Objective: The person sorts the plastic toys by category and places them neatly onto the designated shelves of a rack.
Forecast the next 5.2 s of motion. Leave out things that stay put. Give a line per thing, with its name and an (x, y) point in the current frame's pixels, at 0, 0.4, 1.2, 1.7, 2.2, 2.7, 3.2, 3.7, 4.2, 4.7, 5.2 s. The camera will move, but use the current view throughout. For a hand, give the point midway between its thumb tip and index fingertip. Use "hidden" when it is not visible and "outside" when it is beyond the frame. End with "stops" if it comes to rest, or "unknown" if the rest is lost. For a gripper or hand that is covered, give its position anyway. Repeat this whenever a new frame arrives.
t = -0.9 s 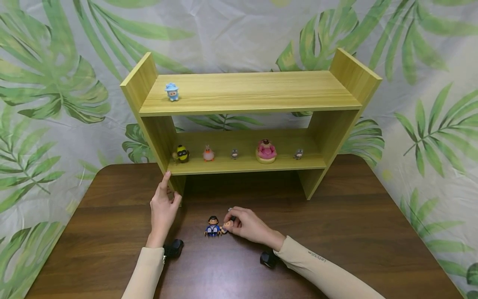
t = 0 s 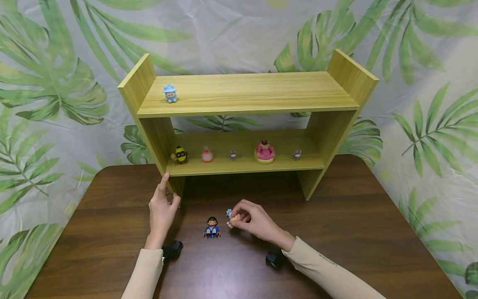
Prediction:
pink lion figurine: (234, 220) (236, 216) (237, 206) (237, 198) (241, 183) (240, 168) (238, 154) (234, 137) (225, 118) (218, 103) (212, 90)
right hand: (235, 219) (236, 214) (237, 203) (239, 195) (241, 182) (240, 167) (239, 153) (234, 136) (225, 117) (218, 101) (210, 90)

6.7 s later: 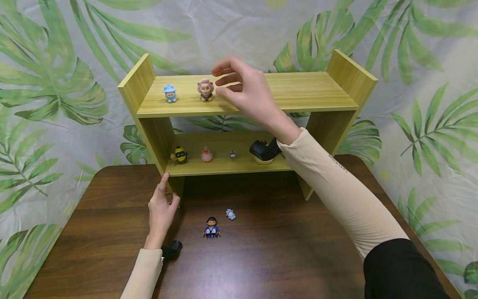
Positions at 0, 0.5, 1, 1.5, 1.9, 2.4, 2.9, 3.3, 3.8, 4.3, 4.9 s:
right hand: (219, 83) (234, 96) (247, 115) (249, 146) (248, 167) (244, 186) (240, 198) (237, 206) (237, 210) (234, 210) (233, 213)

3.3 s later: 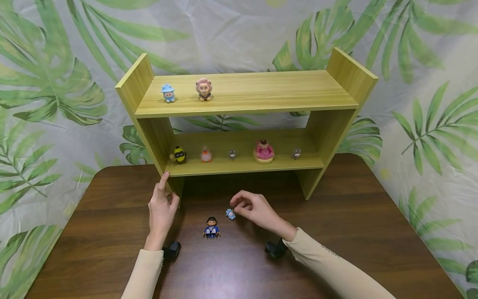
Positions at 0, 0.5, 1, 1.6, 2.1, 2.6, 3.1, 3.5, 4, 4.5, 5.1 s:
small light blue figurine: (230, 214) (230, 214) (230, 214) (230, 215) (233, 217) (238, 215) (241, 213) (244, 206) (248, 198) (250, 190) (255, 174)
right hand: (237, 206) (237, 210) (234, 210) (233, 213) (237, 217) (240, 214) (243, 211) (247, 205) (249, 197) (251, 189) (256, 174)

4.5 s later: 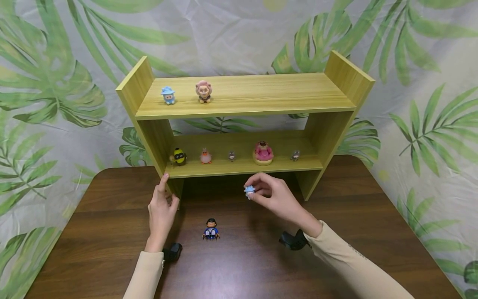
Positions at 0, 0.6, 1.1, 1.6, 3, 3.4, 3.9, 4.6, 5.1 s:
small light blue figurine: (249, 191) (254, 175) (256, 162) (256, 149) (251, 97) (249, 94) stops
right hand: (250, 190) (255, 175) (258, 161) (258, 149) (253, 97) (249, 93) (247, 90) (249, 90) (257, 87)

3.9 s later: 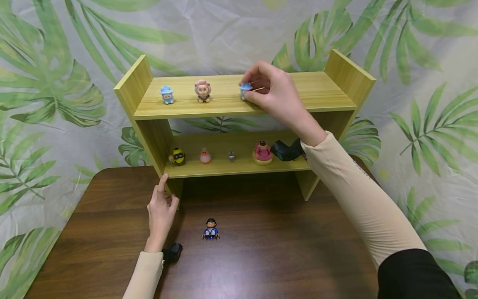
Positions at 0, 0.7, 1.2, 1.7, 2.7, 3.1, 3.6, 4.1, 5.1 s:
right hand: (247, 90) (248, 89) (257, 86) (262, 100) (253, 147) (246, 165) (237, 186) (232, 202) (220, 223)

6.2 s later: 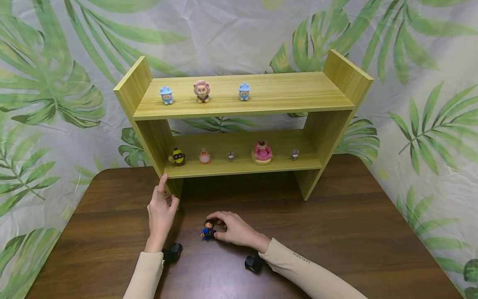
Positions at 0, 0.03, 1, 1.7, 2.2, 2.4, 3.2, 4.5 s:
toy man in blue jacket: (208, 231) (208, 231) (215, 225) (228, 214) (237, 208) (239, 205) (254, 186) (273, 149)
right hand: (214, 225) (213, 225) (218, 222) (231, 212) (239, 205) (241, 203) (258, 182) (278, 146)

